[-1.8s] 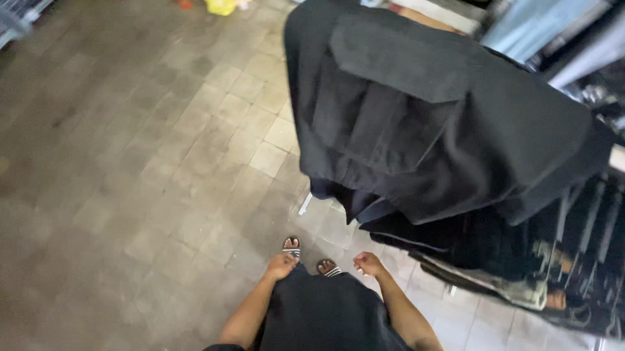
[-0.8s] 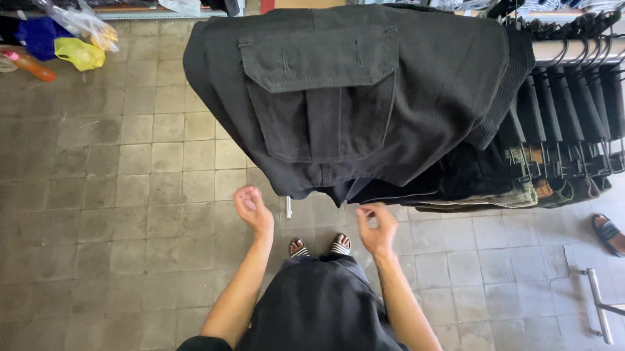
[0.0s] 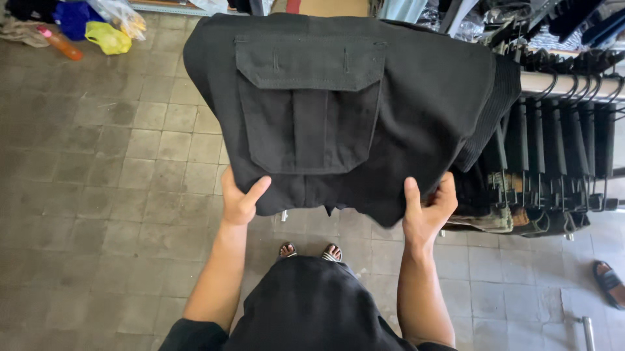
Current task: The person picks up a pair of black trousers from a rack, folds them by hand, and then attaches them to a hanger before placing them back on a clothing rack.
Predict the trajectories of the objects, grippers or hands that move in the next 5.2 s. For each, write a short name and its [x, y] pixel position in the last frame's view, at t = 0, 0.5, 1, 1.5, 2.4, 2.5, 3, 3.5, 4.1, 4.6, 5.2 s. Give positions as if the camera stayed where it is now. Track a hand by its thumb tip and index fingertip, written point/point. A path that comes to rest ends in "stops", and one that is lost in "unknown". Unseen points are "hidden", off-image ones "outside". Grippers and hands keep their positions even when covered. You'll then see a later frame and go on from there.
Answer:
black cargo trousers: [334, 113] [327, 126] [335, 131] [339, 130] [334, 129] [335, 128] [343, 131] [357, 136] [343, 129] [353, 126] [366, 113]
left hand: [269, 177]/[259, 162] [249, 182]/[232, 143] [255, 186]/[246, 139] [237, 159]/[232, 120] [234, 145]/[269, 114] [235, 143]/[274, 111] [208, 146]/[265, 106] [292, 172]/[296, 134] [228, 159]/[271, 106] [223, 157]/[257, 103] [302, 149]/[306, 120]
right hand: [411, 179]/[421, 182] [396, 180]/[420, 148] [381, 177]/[409, 149] [391, 170]/[416, 142] [370, 178]/[383, 143] [373, 181]/[386, 149] [374, 196]/[384, 158] [408, 203]/[448, 143] [394, 163]/[417, 122] [400, 181]/[411, 139] [342, 168]/[365, 152]

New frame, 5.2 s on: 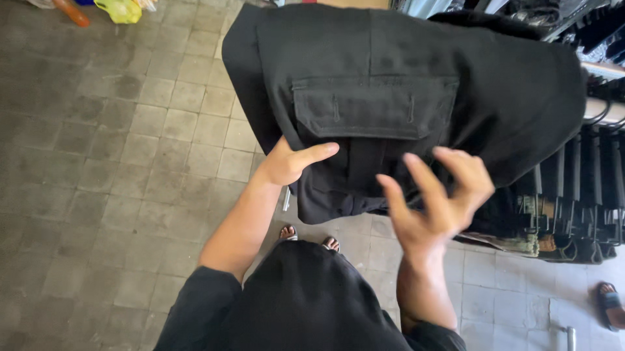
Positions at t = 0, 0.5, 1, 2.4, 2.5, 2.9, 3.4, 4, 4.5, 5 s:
black cargo trousers: [391, 109] [391, 114] [391, 115] [392, 115] [393, 115] [393, 114] [390, 112] [385, 125] [383, 124] [399, 123]
left hand: [334, 146]/[340, 115] [331, 147]/[337, 122] [331, 159]/[340, 128] [339, 155]/[339, 120] [337, 157]/[339, 125] [336, 152]/[337, 122] [317, 147]/[329, 126] [292, 150]/[304, 132] [250, 113]/[314, 90] [312, 129]/[308, 95]
right hand: [381, 172]/[409, 158] [388, 167]/[389, 170] [389, 196]/[395, 192] [365, 142]/[366, 148] [380, 152]/[381, 156] [393, 244]/[397, 252] [464, 181]/[541, 162] [453, 170]/[480, 150] [440, 187]/[471, 136] [432, 208]/[488, 168]

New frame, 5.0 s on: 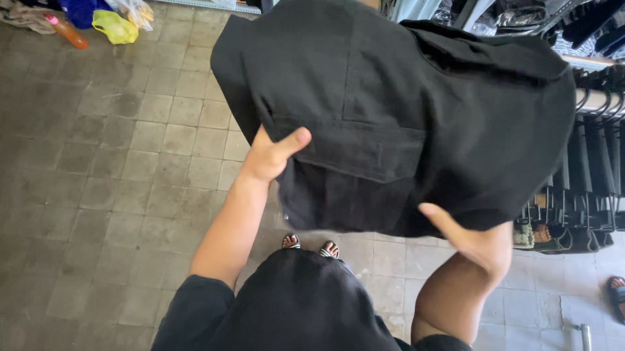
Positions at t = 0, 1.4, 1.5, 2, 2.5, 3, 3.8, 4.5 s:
black cargo trousers: [391, 122] [399, 97] [399, 99] [401, 109] [403, 120] [405, 139] [365, 178] [343, 224]
left hand: [306, 132]/[301, 100] [313, 145]/[313, 118] [315, 155]/[320, 133] [296, 144]/[288, 110] [313, 169]/[305, 137] [313, 210]/[313, 170] [291, 218]/[294, 192] [296, 205]/[293, 198]
right hand: [430, 204]/[482, 162] [469, 164]/[504, 149] [493, 154]/[510, 153] [408, 183]/[440, 172] [479, 174]/[528, 161] [457, 195]/[480, 190] [415, 229]/[436, 236] [386, 255]/[406, 235]

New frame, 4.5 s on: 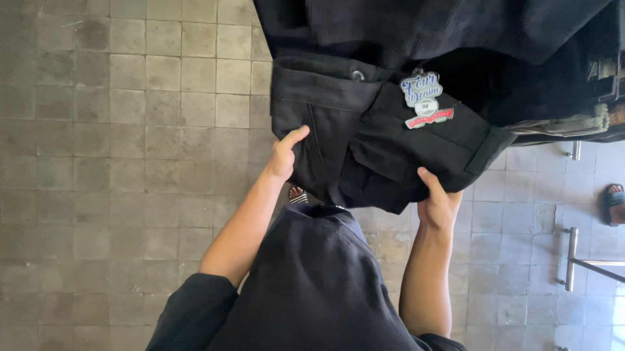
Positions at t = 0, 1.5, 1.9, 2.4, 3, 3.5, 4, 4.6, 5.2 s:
black cargo trousers: [371, 141] [370, 154] [364, 152] [372, 166] [389, 153] [388, 151] [389, 165] [382, 175] [360, 178]
left hand: [316, 126]/[310, 120] [329, 186]/[342, 154] [312, 172]/[335, 151] [333, 189]/[341, 162] [367, 179]/[366, 182] [340, 127]/[332, 147] [363, 173]/[352, 149] [354, 166]/[350, 133] [357, 187]/[371, 165]
right hand: [421, 169]/[444, 146] [416, 166]/[421, 168] [479, 196]/[476, 221] [385, 216]/[443, 140] [381, 223]/[391, 151] [474, 174]/[479, 157] [467, 165]/[467, 150] [517, 172]/[511, 165] [419, 168]/[430, 112]

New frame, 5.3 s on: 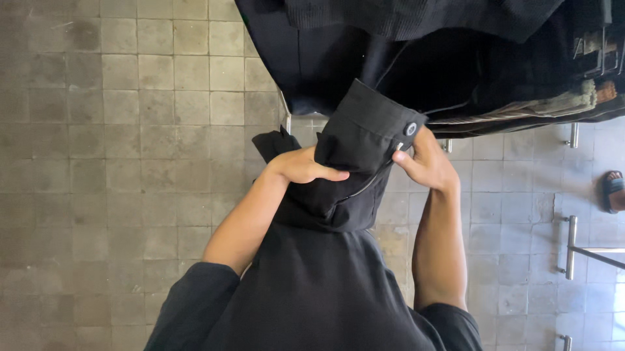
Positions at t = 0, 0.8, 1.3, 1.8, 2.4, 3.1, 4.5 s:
black cargo trousers: [350, 166] [345, 158] [365, 169] [369, 156] [385, 169] [364, 166] [357, 150]
left hand: [343, 178]/[359, 156] [329, 170]/[337, 149] [355, 183]/[366, 157] [354, 195]/[340, 137] [363, 201]/[370, 165] [370, 195]/[356, 164] [357, 180]/[341, 154]
right hand: [393, 152]/[385, 119] [376, 175]/[392, 125] [407, 126]/[412, 118] [404, 141]/[410, 152] [455, 118]/[465, 126] [386, 174]/[383, 170] [375, 173]/[378, 179]

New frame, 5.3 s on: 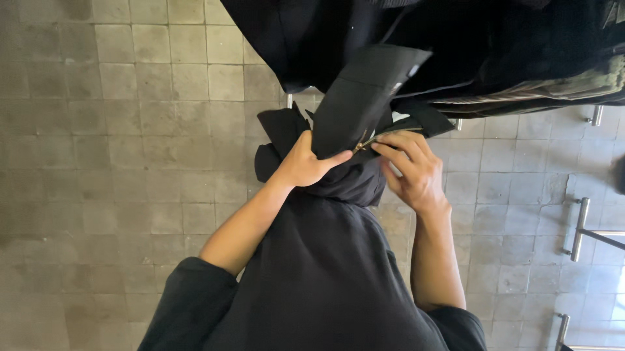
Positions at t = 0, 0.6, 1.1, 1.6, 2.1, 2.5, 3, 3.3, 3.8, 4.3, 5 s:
black cargo trousers: [347, 137] [351, 132] [351, 131] [364, 137] [365, 140] [362, 140] [362, 139] [360, 137] [366, 141] [347, 150] [361, 163]
left hand: [359, 153]/[346, 139] [366, 151]/[343, 131] [367, 157]/[339, 138] [360, 160]/[351, 155] [376, 169]/[356, 139] [384, 159]/[353, 141] [383, 164]/[352, 141] [378, 148]/[354, 136] [368, 161]/[340, 137] [333, 186]/[316, 131] [290, 162]/[284, 76]
right hand: [381, 148]/[374, 145] [393, 136]/[389, 138] [373, 144]/[374, 144] [382, 149]/[380, 155] [391, 146]/[392, 146] [379, 149]/[382, 148] [388, 142]/[390, 144] [383, 146]/[387, 144] [415, 127]/[418, 128] [415, 134]/[407, 132] [419, 171]/[417, 166]

